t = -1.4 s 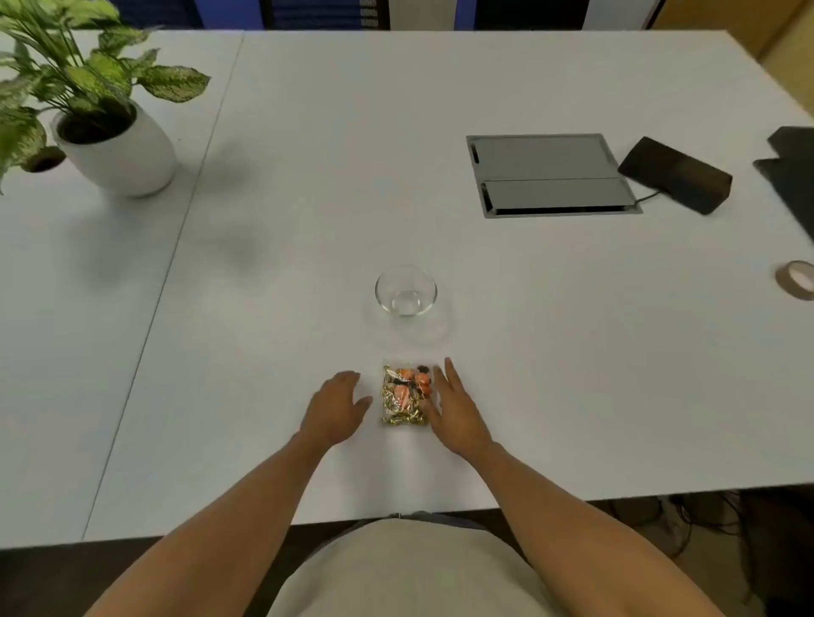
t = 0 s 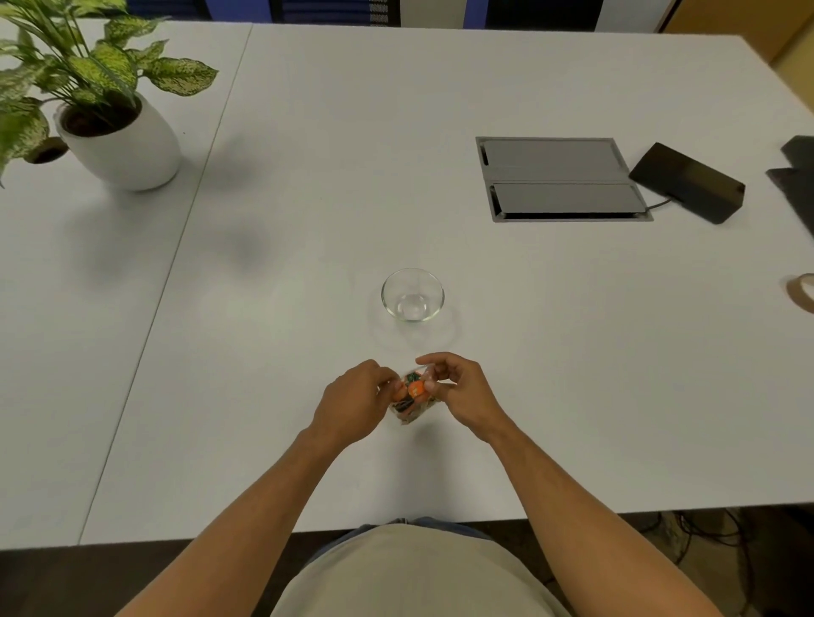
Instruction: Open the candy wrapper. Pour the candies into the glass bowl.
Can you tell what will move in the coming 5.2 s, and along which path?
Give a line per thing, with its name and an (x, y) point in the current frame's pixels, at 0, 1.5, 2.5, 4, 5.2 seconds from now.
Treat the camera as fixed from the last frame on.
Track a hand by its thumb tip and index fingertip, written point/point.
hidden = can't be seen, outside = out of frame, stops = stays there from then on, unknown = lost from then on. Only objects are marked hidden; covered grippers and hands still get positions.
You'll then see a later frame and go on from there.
clear plastic zip bag: (412, 396) (400, 410) (447, 359) (437, 280) (422, 321)
small glass bowl: (412, 295) (412, 295) (412, 295) (411, 313) (410, 315)
bunch of gold and orange candies: (412, 394) hidden (445, 361) (413, 312) (410, 319)
left hand: (395, 377)/(399, 377) (393, 393)/(386, 404) (426, 341)/(419, 351) (389, 325)/(385, 312) (393, 310)/(388, 298)
right hand: (427, 387)/(416, 365) (404, 392)/(406, 405) (448, 365)/(424, 364) (427, 286)/(435, 261) (445, 319)/(455, 304)

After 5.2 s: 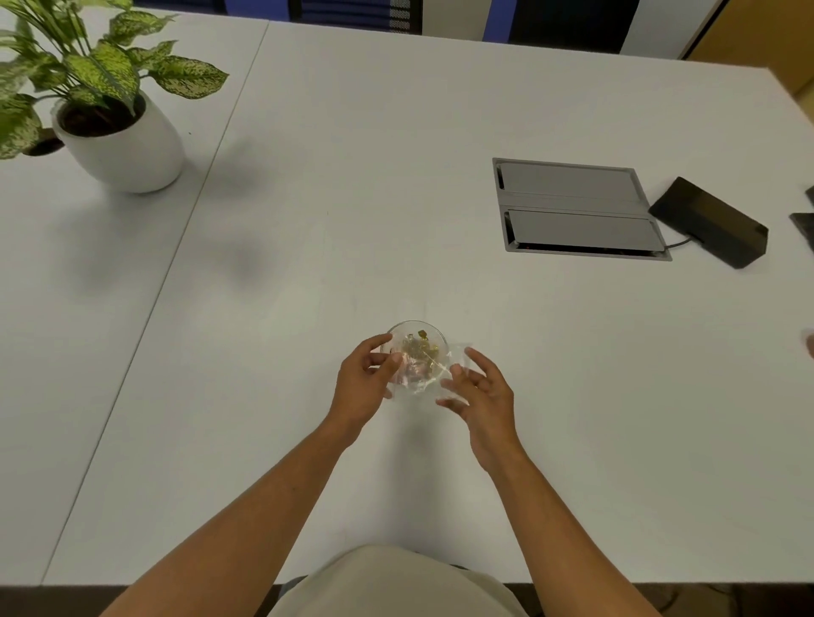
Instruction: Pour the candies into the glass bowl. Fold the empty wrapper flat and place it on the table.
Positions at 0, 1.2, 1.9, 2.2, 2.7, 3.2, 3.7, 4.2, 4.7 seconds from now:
clear plastic zip bag: (427, 368) (416, 423) (415, 457) (415, 465) (418, 445) (420, 447) (417, 445) (405, 450) (407, 450)
left hand: (397, 353)/(392, 337) (383, 381)/(383, 384) (409, 398)/(407, 405) (419, 410)/(415, 401) (390, 404)/(387, 413) (390, 398)/(389, 411) (392, 400)/(399, 411) stops
right hand: (452, 368)/(463, 349) (461, 403)/(452, 407) (441, 392)/(435, 393) (424, 396)/(417, 409) (454, 391)/(443, 404) (446, 399)/(434, 402) (434, 409)/(432, 411) (420, 411)/(419, 411) (423, 407)/(417, 410)

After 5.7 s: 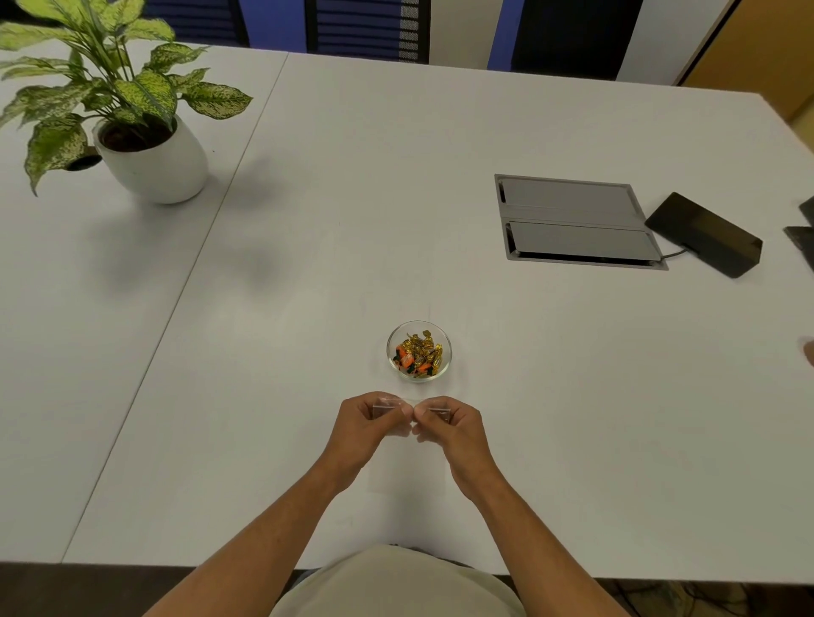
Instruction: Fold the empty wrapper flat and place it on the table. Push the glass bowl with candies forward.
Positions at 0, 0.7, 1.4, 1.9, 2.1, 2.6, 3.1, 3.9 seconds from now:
clear plastic zip bag: (410, 448) (411, 449) (411, 447) (411, 451) (412, 454) stops
small glass bowl: (418, 351) (418, 351) (418, 351) (418, 351) (418, 351) (418, 351) (418, 351) (419, 302)
bunch of gold and orange candies: (418, 356) (418, 356) (418, 356) (418, 356) (418, 356) (418, 356) (418, 356) (418, 305)
left hand: (408, 407)/(412, 407) (402, 406)/(409, 408) (395, 403)/(408, 409) (389, 407)/(403, 412) (390, 413)/(393, 417) (391, 426)/(393, 428) (385, 395)/(376, 386) (392, 308)/(388, 292)
right hand: (416, 408)/(412, 408) (419, 408)/(415, 411) (433, 402)/(418, 410) (441, 409)/(423, 414) (436, 416)/(429, 420) (444, 426)/(436, 427) (457, 401)/(462, 391) (445, 306)/(437, 297)

